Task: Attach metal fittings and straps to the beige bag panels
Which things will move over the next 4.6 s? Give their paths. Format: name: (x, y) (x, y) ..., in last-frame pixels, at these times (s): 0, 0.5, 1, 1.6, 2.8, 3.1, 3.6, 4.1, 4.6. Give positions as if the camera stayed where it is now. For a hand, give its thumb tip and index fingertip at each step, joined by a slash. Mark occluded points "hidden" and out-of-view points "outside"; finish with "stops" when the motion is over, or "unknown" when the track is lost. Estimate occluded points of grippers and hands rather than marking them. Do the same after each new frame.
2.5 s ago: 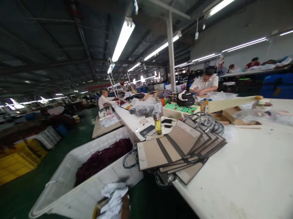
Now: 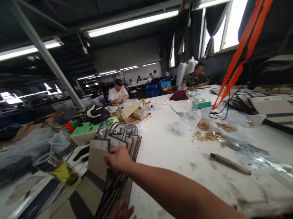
beige bag panel with black stripes and handles: (87, 190) (150, 197) (159, 203) (161, 213) (162, 207) (162, 207) (163, 212) (161, 214) (161, 215)
right hand: (105, 157)/(109, 161) (205, 203)/(207, 218) (221, 207)/(216, 207) outside outside outside outside outside outside

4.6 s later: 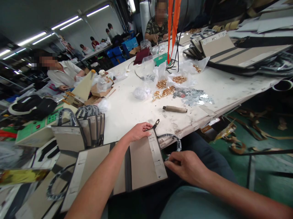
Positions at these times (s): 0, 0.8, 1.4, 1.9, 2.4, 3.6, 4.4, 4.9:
beige bag panel with black stripes and handles: (119, 168) (116, 170) (116, 167) (120, 147) (120, 143) (121, 141) (120, 141) (117, 150)
left hand: (152, 136)/(153, 128) (147, 143)/(150, 137) (152, 143)/(145, 130) (146, 138)/(143, 136) (145, 138)/(142, 136) (144, 139)/(141, 139) (142, 138)/(141, 136) (142, 137)/(141, 135)
right hand: (166, 163)/(170, 168) (153, 139)/(152, 136) (154, 136)/(150, 130) (155, 132)/(153, 134) (145, 133)/(143, 136) (147, 134)/(148, 133) (145, 133)/(145, 135) (146, 134)/(144, 138)

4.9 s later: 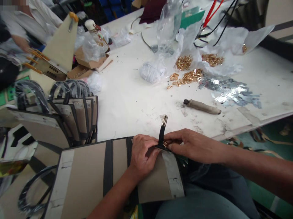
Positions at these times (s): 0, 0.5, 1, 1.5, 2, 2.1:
beige bag panel with black stripes and handles: (120, 172) (108, 207) outside (115, 215) outside outside
left hand: (158, 147)/(158, 145) (165, 178)/(169, 185) (163, 205)/(176, 215) (166, 172)/(171, 172) outside outside
right hand: (169, 149)/(164, 152) (178, 192)/(178, 190) outside (187, 197)/(176, 177) outside outside

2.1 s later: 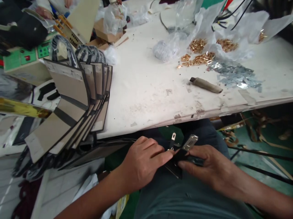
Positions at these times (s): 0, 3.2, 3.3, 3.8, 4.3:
beige bag panel with black stripes and handles: (126, 148) hidden hidden hidden (134, 131)

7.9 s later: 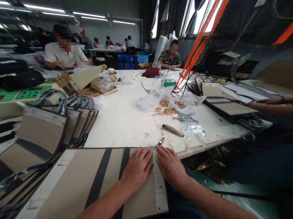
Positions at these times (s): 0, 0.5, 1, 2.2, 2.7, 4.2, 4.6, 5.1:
beige bag panel with black stripes and handles: (111, 181) (111, 178) (111, 173) (112, 170) (111, 181) (110, 183) (109, 183) (110, 179)
small silver metal plate: hidden hidden hidden (190, 127) (182, 138) (154, 153) (154, 153) (154, 150)
right hand: (159, 160)/(154, 153) (156, 159)/(152, 153) (179, 125)/(178, 125) (191, 127)/(190, 127) (181, 137)/(183, 136) (156, 154)/(155, 155) (157, 153)/(156, 155) (156, 152)/(155, 152)

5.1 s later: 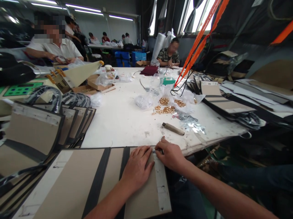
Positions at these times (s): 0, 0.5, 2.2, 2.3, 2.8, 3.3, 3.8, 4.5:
beige bag panel with black stripes and handles: (110, 181) (112, 171) hidden hidden (115, 169) (111, 185) stops
small silver metal plate: hidden (175, 115) hidden hidden hidden (158, 171) (160, 173) (159, 174)
right hand: (158, 152)/(156, 151) (177, 117)/(177, 116) (155, 166)/(154, 162) (155, 166)/(154, 161) (158, 166)/(156, 164) (159, 169)/(160, 172) (160, 170)/(160, 174) (169, 149)/(168, 144)

